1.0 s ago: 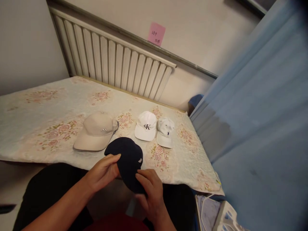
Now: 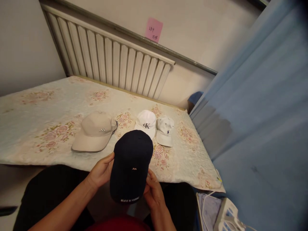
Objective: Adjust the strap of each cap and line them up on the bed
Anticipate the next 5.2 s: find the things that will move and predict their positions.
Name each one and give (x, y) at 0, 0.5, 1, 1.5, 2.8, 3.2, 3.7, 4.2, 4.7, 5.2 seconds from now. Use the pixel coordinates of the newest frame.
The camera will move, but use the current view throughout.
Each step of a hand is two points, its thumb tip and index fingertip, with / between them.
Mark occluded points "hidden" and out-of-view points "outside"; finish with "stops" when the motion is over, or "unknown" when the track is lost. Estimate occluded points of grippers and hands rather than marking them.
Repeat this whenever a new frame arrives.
navy baseball cap: (131, 166) (131, 168) (133, 174) (134, 174) (146, 161) (166, 155) (189, 141) (185, 131) (182, 131) (182, 132)
left hand: (118, 154)/(126, 150) (119, 156)/(125, 151) (122, 160)/(128, 154) (122, 160)/(129, 156) (135, 160)/(138, 154) (146, 155)/(145, 159) (137, 154)/(138, 151) stops
right hand: (146, 177)/(146, 167) (147, 175)/(143, 169) (150, 173)/(146, 169) (149, 174)/(146, 168) (158, 179)/(157, 170) (175, 176)/(173, 167) (194, 157)/(194, 155) (189, 143)/(189, 142) stops

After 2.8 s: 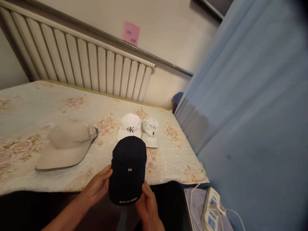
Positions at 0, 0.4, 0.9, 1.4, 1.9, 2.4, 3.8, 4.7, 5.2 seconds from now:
navy baseball cap: (128, 169) (148, 159) (173, 141) (169, 132) (167, 132) (167, 133) stops
left hand: (116, 170)/(120, 162) (130, 162)/(130, 166) (121, 162)/(122, 159) stops
right hand: (142, 185)/(141, 175) (160, 178)/(158, 169) (179, 155)/(179, 153) (175, 142)/(175, 141) (173, 142)/(174, 141) (175, 142)/(174, 142) (174, 143)/(175, 144) (174, 145)/(174, 145) (171, 151)/(173, 148)

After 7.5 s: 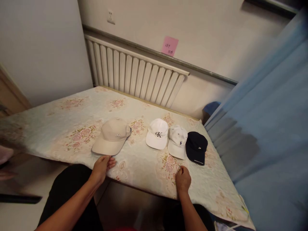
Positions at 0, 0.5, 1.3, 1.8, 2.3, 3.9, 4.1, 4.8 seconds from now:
beige baseball cap: (111, 137) (111, 137) (111, 137) (111, 136) (112, 136) hidden (116, 135) (123, 136)
left hand: (110, 156)/(111, 157) (99, 154)/(100, 154) unknown

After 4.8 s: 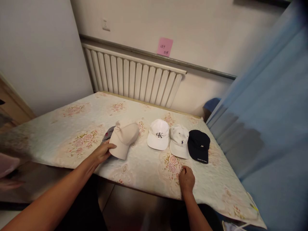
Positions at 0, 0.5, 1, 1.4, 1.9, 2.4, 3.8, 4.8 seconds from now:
beige baseball cap: (124, 139) (131, 144) (142, 154) (147, 158) (151, 162) (147, 166) (145, 158) (152, 155)
left hand: (117, 148)/(119, 140) (122, 148)/(127, 136) (130, 157)/(137, 148) (140, 160)/(145, 151) (150, 164)/(152, 156) (145, 158)/(150, 155) (139, 147)/(145, 142) (149, 148)/(157, 143)
right hand: (185, 169)/(183, 167) (185, 169)/(183, 167) (181, 171)/(179, 168) (161, 179)/(158, 175) (151, 186)/(154, 174) (146, 192)/(150, 177) (155, 191)/(153, 176) (158, 173)/(166, 160)

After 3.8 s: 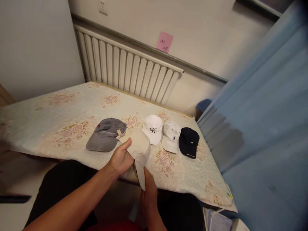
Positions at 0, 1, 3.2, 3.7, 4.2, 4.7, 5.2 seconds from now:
beige baseball cap: (138, 150) (145, 148) (154, 155) (154, 157) (146, 165) (143, 163) (141, 164)
left hand: (132, 139)/(139, 134) (143, 140)/(151, 136) (142, 150)/(139, 147) (136, 146)/(138, 142) (138, 142)/(136, 148) (137, 141)/(137, 144) (138, 139)/(137, 139)
right hand: (145, 181)/(145, 168) (149, 164)/(158, 152) (168, 160)/(171, 147) (170, 157)/(170, 147) (167, 154)/(165, 145) (164, 152)/(159, 146) (162, 150)/(157, 144)

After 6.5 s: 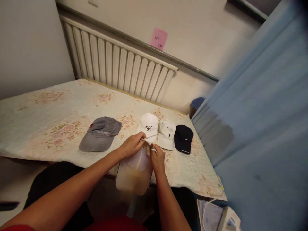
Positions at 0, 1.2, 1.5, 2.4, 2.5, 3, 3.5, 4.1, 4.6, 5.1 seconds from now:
left hand: (143, 141)/(145, 141) (146, 149)/(146, 147) (145, 151)/(146, 148) (145, 144)/(147, 149) (143, 142)/(146, 151) (142, 146)/(141, 147) (140, 147)/(139, 148) (140, 148)/(138, 149) stops
right hand: (154, 150)/(149, 145) (146, 151)/(146, 146) (145, 152)/(146, 148) (148, 152)/(149, 150) (148, 152)/(149, 150) (148, 153)/(149, 149) (148, 153)/(149, 149) (147, 153)/(148, 149) stops

